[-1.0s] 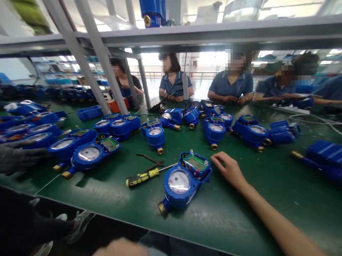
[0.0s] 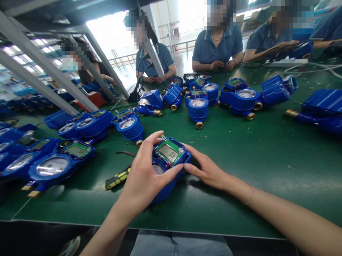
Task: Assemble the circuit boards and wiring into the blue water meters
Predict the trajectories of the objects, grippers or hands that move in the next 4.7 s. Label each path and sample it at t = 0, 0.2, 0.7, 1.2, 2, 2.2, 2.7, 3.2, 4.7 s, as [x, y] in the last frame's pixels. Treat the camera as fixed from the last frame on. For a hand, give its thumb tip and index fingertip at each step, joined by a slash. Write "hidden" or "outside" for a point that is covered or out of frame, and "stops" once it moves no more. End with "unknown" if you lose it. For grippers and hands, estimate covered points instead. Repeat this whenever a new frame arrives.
blue water meter with LCD board: [165, 169] [165, 169] [161, 173] [159, 172] [159, 178] [159, 178] [159, 179] [164, 179] [166, 178]
left hand: [179, 162]/[164, 133] [181, 165]/[166, 129] [155, 160]/[156, 144] [149, 159]/[149, 149] [144, 161]/[152, 156] [143, 162]/[153, 160] [146, 161]/[152, 159] [152, 160]/[154, 149] [152, 158]/[149, 142]
right hand: [184, 166]/[178, 143] [185, 167]/[179, 140] [163, 164]/[167, 138] [155, 154]/[153, 137] [152, 152]/[152, 139] [152, 152]/[152, 139] [152, 155]/[152, 140] [161, 157]/[158, 139] [165, 157]/[160, 136]

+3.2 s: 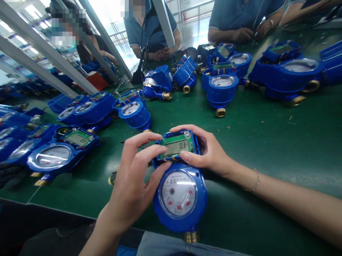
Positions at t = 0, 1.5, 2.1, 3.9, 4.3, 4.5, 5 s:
blue water meter with LCD board: [179, 181] [179, 172] [178, 175] [161, 166] [176, 181] [176, 186] [175, 186]
left hand: [164, 160]/[167, 148] [164, 158]/[159, 135] [161, 155]/[151, 133] [158, 153]/[148, 133] [171, 165]/[150, 130] [165, 160]/[139, 130] [172, 148]/[164, 127]
right hand: [178, 159]/[172, 132] [183, 160]/[175, 128] [179, 157]/[181, 116] unknown

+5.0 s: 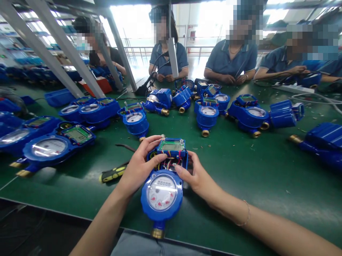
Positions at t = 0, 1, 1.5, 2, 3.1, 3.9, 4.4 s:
blue water meter with LCD board: [164, 182] [171, 170] [175, 175] [172, 176] [155, 177] [140, 174] [143, 177]
left hand: [166, 153]/[162, 137] [160, 150]/[157, 135] [156, 161]/[157, 138] unknown
right hand: [173, 166]/[180, 152] [173, 188]/[182, 139] [176, 178]/[188, 145] [173, 182]/[186, 146] [162, 172]/[167, 141] [126, 172]/[124, 140] [135, 176]/[128, 153]

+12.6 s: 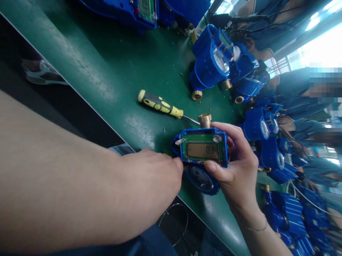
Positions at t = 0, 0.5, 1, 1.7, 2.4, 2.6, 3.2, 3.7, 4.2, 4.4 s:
blue water meter with LCD board: [202, 160] [205, 158] [214, 154] [227, 157] [231, 160] [227, 157] [227, 158] [226, 155] [225, 160] [225, 159]
black cutting pliers: hidden [186, 173] [152, 130] [160, 118] [160, 118] [160, 118] [160, 118] [176, 121] [170, 116] [170, 116]
left hand: [157, 190]/[168, 183] [135, 181]/[164, 179] [135, 131]/[141, 132] [225, 147]/[231, 147] [226, 143]/[234, 139] [226, 142]/[239, 139] [221, 138]/[223, 141] [205, 124]/[191, 119] [211, 147]/[215, 145] [209, 145]/[215, 146]
right hand: [197, 156]/[211, 125] [206, 150]/[221, 121] [225, 134]/[234, 115] [247, 121]/[239, 114] [249, 123]/[241, 115] [250, 123]/[239, 115] [245, 127]/[239, 115] [247, 124]/[238, 115] [238, 130]/[238, 116] [238, 132]/[239, 116]

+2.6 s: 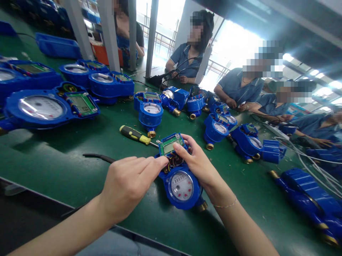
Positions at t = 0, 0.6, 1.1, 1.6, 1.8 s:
black cutting pliers: [104, 159] [104, 159] [133, 167] [117, 169] [117, 169]
left hand: [162, 166]/[168, 159] [168, 161]/[175, 161] [142, 161]/[139, 160] [165, 173]/[171, 169] [165, 172]/[171, 170]
right hand: [173, 143]/[176, 136] [172, 147]/[177, 136] [176, 142]/[178, 135] [172, 151]/[175, 137] [170, 153]/[175, 138]

